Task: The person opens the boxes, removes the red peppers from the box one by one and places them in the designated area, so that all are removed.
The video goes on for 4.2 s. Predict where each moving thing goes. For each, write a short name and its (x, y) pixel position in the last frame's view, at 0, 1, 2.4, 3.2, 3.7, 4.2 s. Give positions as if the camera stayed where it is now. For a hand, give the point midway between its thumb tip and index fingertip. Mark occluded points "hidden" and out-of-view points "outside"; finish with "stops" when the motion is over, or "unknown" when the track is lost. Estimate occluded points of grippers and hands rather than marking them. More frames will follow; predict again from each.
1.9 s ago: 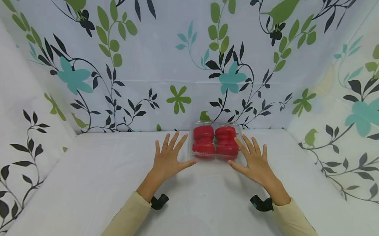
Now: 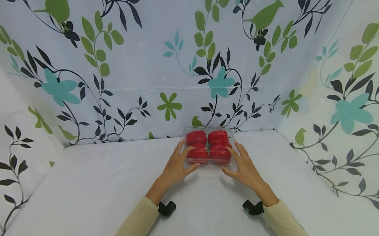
right hand: (221, 158) (229, 152) (232, 153) stops

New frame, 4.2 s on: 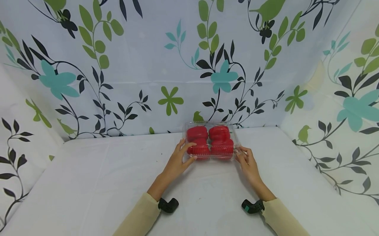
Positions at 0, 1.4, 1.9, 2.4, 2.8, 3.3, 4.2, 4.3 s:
left hand: (193, 151) (191, 148) (189, 146) (189, 145) (187, 145) stops

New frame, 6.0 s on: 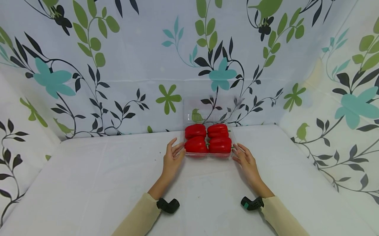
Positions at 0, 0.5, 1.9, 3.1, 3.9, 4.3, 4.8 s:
right hand: (234, 146) (234, 147) (235, 145) (219, 144) (214, 142) stops

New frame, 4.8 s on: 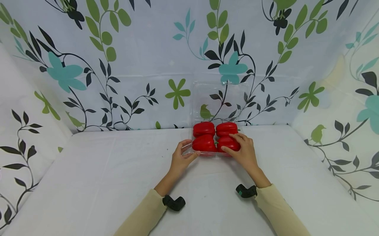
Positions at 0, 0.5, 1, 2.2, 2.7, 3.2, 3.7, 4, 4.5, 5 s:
right hand: (223, 141) (223, 141) (224, 141) (224, 141) (225, 141) (225, 141) (225, 142) (226, 140) (227, 140) (230, 137)

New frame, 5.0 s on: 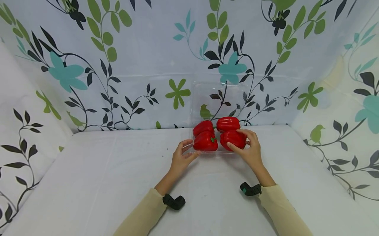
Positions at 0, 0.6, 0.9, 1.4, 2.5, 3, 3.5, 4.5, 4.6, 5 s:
red bell pepper: (233, 141) (233, 140) (234, 139) (234, 139) (228, 143) (225, 146) (222, 149) (217, 157) (216, 158) (212, 162)
right hand: (230, 137) (231, 135) (231, 134) (231, 134) (224, 139) (220, 141) (217, 145) (210, 153) (209, 154) (206, 158)

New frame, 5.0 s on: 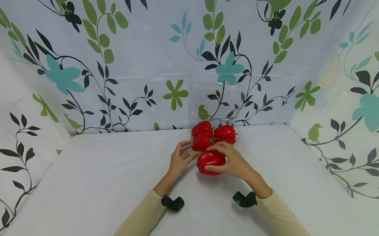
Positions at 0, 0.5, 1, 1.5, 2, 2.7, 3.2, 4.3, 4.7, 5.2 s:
red bell pepper: (211, 163) (207, 168) (204, 171) (202, 172) (201, 171) (200, 174) stops
right hand: (204, 159) (199, 165) (196, 169) (195, 169) (196, 169) (195, 168) (196, 166) (203, 155) (205, 152) (208, 146)

